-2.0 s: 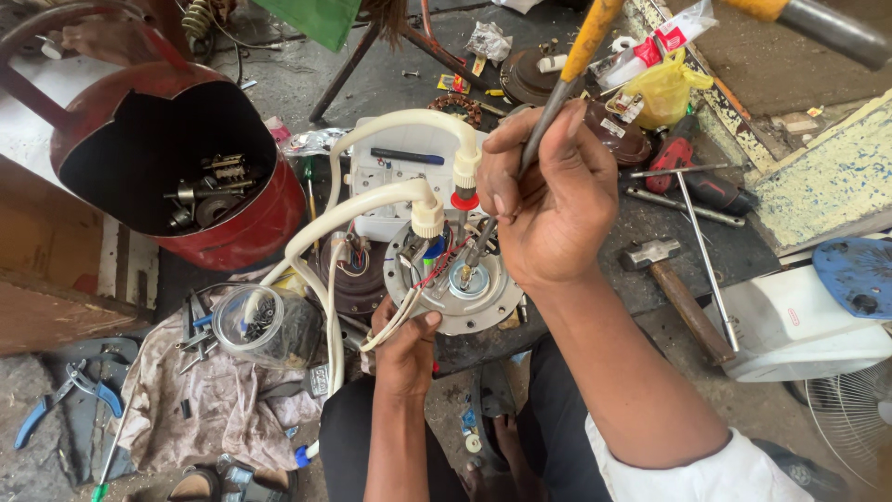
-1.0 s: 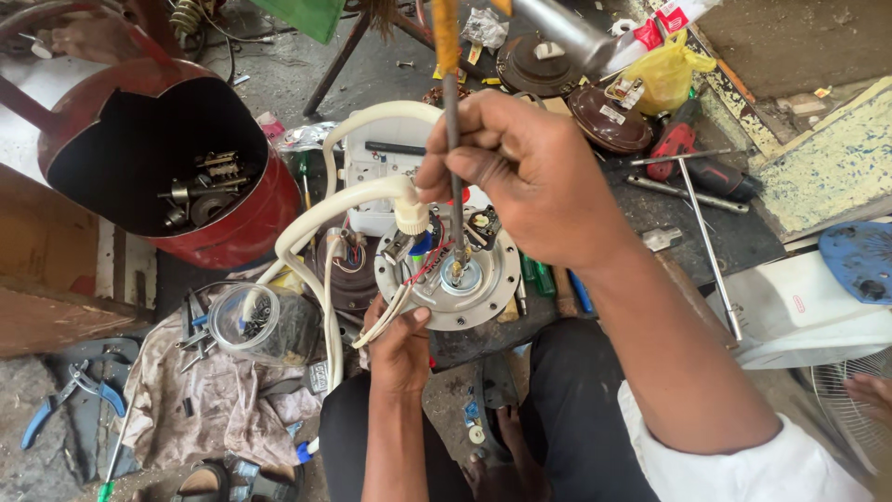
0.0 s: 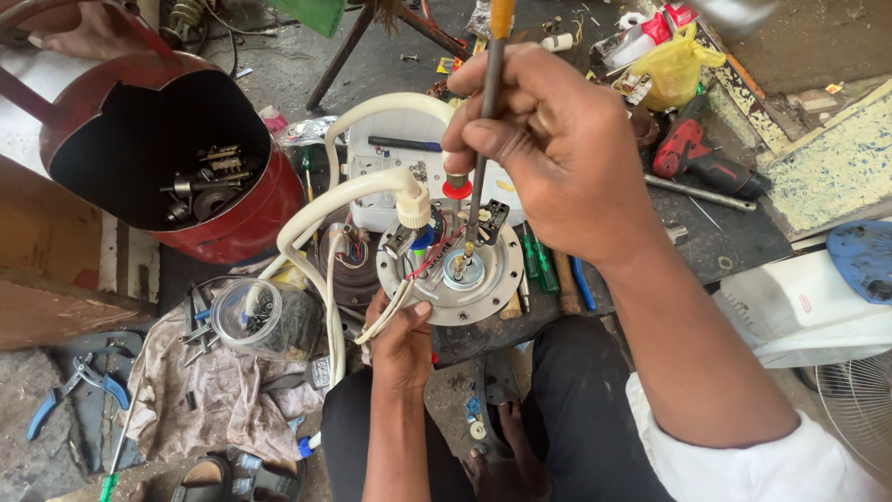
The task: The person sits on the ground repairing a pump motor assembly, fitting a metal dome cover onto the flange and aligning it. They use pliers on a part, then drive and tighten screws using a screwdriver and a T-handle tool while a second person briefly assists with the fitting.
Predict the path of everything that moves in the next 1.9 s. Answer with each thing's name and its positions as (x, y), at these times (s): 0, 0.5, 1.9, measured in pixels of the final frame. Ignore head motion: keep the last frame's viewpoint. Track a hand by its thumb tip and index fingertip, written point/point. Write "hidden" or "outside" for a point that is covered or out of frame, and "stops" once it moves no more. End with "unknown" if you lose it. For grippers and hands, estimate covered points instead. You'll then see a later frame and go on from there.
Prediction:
T-handle socket wrench with yellow grip: (493, 70) (520, 74) (485, 109)
right hand: (473, 129)/(458, 88) (482, 144)/(479, 104) (454, 179)/(467, 165)

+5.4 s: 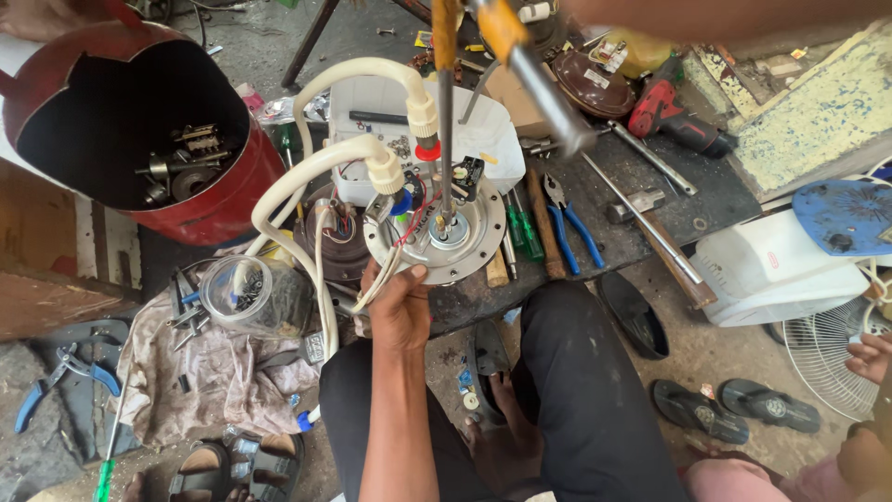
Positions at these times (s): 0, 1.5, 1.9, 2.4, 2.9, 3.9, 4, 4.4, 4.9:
T-handle socket wrench with yellow grip: (446, 77) (418, 80) (432, 242) (416, 241) (447, 248) (546, 46) (511, 36) (480, 28) (436, 39)
pump assembly with metal flange and white hoses: (435, 226) (435, 227) (420, 227) (416, 231) (426, 219) (430, 233) stops
right hand: (489, 29)/(496, 30) (382, 40)/(413, 46) (399, 174)/(385, 134) (436, 239)/(433, 233) (419, 256)/(433, 250) (582, 19)/(522, 38) (530, 23)/(475, 44) (499, 35)/(441, 66) (458, 72)/(415, 111)

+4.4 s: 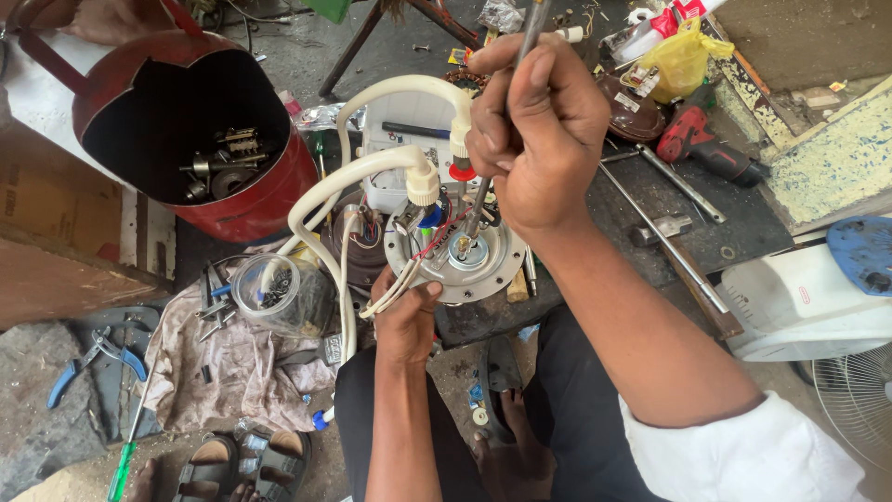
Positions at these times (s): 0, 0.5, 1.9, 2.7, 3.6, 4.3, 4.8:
T-handle socket wrench with yellow grip: (527, 53) (484, 61) (469, 57) (488, 55) (407, 55) (482, 43) (466, 51)
right hand: (544, 60)/(485, 87) (503, 93)/(456, 127) (426, 112)/(450, 93) (453, 83)/(440, 35) (402, 102)/(374, 78) (420, 52)/(448, 56) (401, 90)/(430, 81)

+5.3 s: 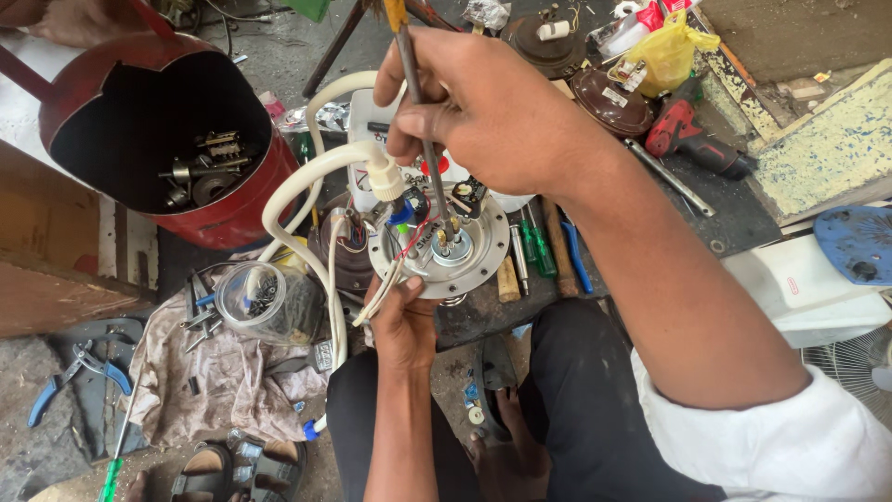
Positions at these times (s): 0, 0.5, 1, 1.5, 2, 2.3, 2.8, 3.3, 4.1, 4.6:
T-handle socket wrench with yellow grip: (407, 53) (451, 71) (434, 80) (496, 43) (482, 33) (481, 36) (451, 49) (446, 55) (461, 55) (474, 62)
right hand: (402, 117)/(390, 102) (407, 135)/(441, 107) (418, 153)/(429, 130) (435, 69)/(453, 58) (414, 63)/(433, 65) (423, 77)/(431, 70) (418, 86)/(415, 72) (425, 82)/(409, 71) (441, 98)/(443, 98) (420, 112)/(468, 105)

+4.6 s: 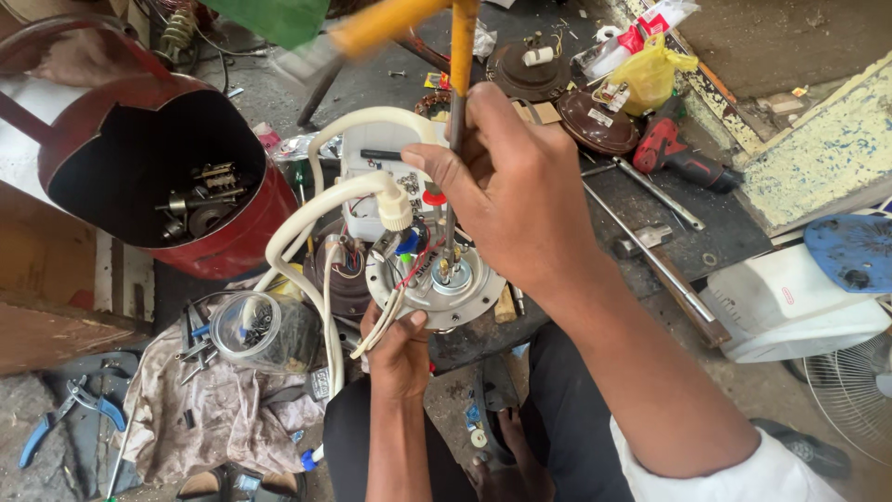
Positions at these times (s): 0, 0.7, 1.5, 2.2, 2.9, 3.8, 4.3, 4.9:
T-handle socket wrench with yellow grip: (459, 98) (481, 87) (466, 106) (418, 78) (393, 92) (450, 93) (457, 108) (511, 151)
right hand: (408, 146)/(455, 137) (452, 120)/(452, 128) (441, 152)/(440, 153) (419, 98)/(374, 97) (416, 83)/(390, 146) (414, 137)/(423, 144) (426, 173)/(450, 157) (532, 50)/(509, 86)

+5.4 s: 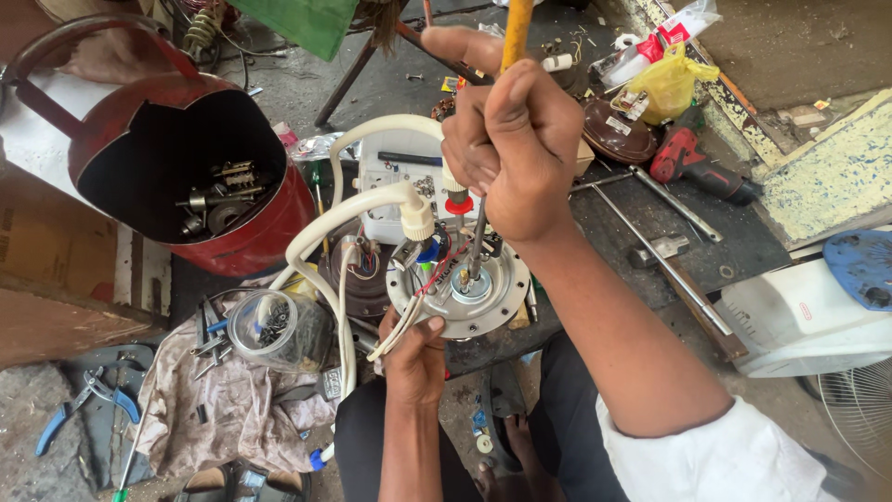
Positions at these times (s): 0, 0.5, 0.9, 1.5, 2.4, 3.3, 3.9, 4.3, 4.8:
T-handle socket wrench with yellow grip: (507, 86) (470, 94) (446, 88) (443, 94) (457, 94) (449, 114) (445, 127) (465, 115) (449, 114)
right hand: (522, 80)/(438, 65) (494, 87)/(396, 137) (496, 33)/(408, 67) outside/(445, 49) outside/(454, 73) (451, 58)/(435, 48) (384, 31)/(366, 80) outside/(469, 68) (472, 12)/(453, 89)

